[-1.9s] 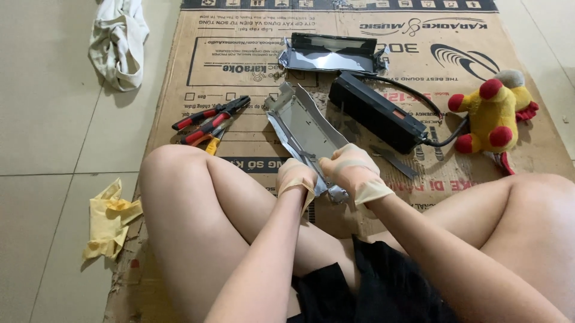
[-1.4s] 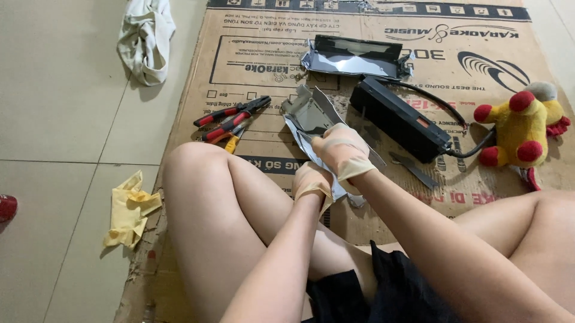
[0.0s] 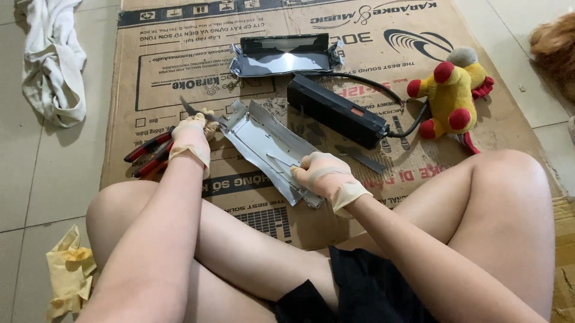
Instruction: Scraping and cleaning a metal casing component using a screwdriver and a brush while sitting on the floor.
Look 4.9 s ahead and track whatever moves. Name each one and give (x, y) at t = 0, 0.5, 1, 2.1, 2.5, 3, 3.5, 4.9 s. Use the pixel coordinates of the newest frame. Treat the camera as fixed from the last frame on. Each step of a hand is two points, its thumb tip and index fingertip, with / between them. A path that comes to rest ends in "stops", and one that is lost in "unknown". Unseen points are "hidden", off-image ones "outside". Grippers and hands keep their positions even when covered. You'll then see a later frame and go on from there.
bent silver metal casing: (270, 153) (266, 155) (265, 153) (271, 157) (270, 154) (264, 155) (268, 159) (276, 167)
flathead screwdriver: (293, 168) (291, 171) (292, 171) (291, 178) (291, 177) (287, 177) (289, 178) (290, 182)
thin gray plastic strip: (198, 114) (199, 107) (197, 111) (237, 114) (231, 107) (227, 106) (234, 109) (258, 91)
left hand: (199, 114)/(208, 115) (202, 112)/(204, 112) (200, 113)/(203, 114) (221, 143)/(223, 141) (224, 148)/(222, 143) (223, 132)/(220, 127) (216, 136)/(213, 134) (289, 117)/(268, 118)
right hand: (294, 172)/(300, 178) (290, 173)/(297, 181) (291, 175)/(298, 181) (292, 180)/(297, 185) (291, 179)/(297, 185) (288, 179)/(294, 185) stops

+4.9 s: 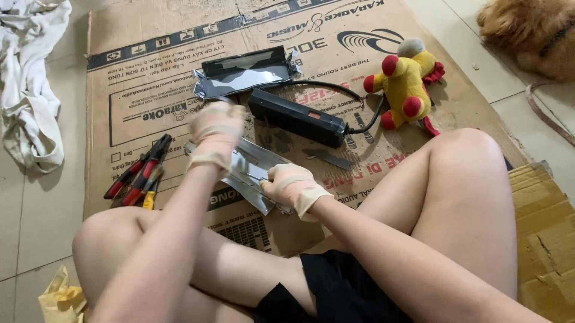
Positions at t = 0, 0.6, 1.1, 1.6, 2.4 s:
bent silver metal casing: (249, 170) (236, 164) (253, 161) (246, 166) (245, 165)
flathead screwdriver: (264, 182) (260, 181) (245, 173) (239, 171) (239, 164)
thin gray plastic strip: (225, 101) (252, 120) stops
left hand: (257, 122)/(238, 125) (204, 159)/(197, 166) (223, 173)/(221, 173) (217, 166)/(222, 170) (218, 166)/(224, 169)
right hand: (261, 184)/(269, 187) (259, 183)/(269, 187) (242, 174)/(255, 175) (240, 170)/(253, 175) (239, 165)/(252, 167)

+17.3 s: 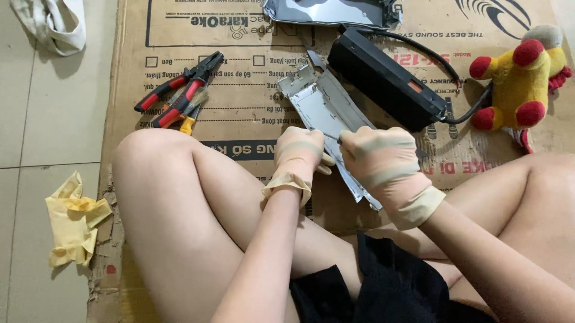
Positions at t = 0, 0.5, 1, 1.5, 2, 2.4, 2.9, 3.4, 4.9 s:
flathead screwdriver: (341, 141) (334, 123) (342, 136) (330, 129) (326, 131) (337, 136) (328, 136) (327, 131) (330, 128)
left hand: (313, 137)/(314, 148) (320, 144)/(328, 155) (319, 145)/(327, 156) (319, 145)/(324, 156) (320, 145)/(322, 154) (320, 147)/(320, 155) (320, 147)/(317, 155) stops
right hand: (347, 144)/(355, 146) (339, 129)/(350, 134) (343, 144)/(344, 134) (335, 133)/(339, 135) (335, 133)/(336, 139) (344, 140)/(344, 142) (334, 140)/(334, 144) (334, 135)/(335, 139) (335, 132)/(335, 129)

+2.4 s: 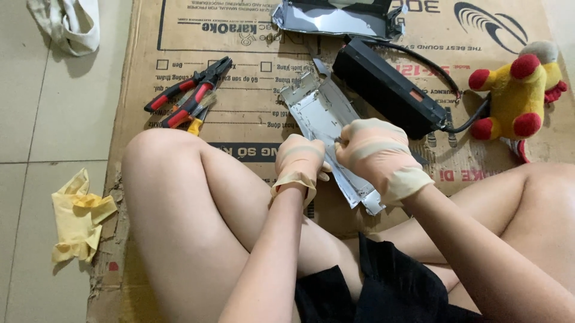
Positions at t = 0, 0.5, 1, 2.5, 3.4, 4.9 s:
bent silver metal casing: (332, 136) (327, 134) (329, 135) (330, 134) (339, 138) (267, 31)
flathead screwdriver: (339, 141) (330, 140) (329, 135) (332, 132) (344, 141) (394, 152)
left hand: (322, 151)/(321, 159) (322, 151)/(319, 159) (320, 152)/(316, 159) (318, 151)/(317, 161) (318, 150)/(320, 162) (287, 91)/(272, 84)
right hand: (345, 144)/(345, 147) (335, 145)/(335, 149) (336, 139)/(336, 144) (337, 136)/(336, 134) (347, 146)/(346, 147) (395, 166)/(397, 154)

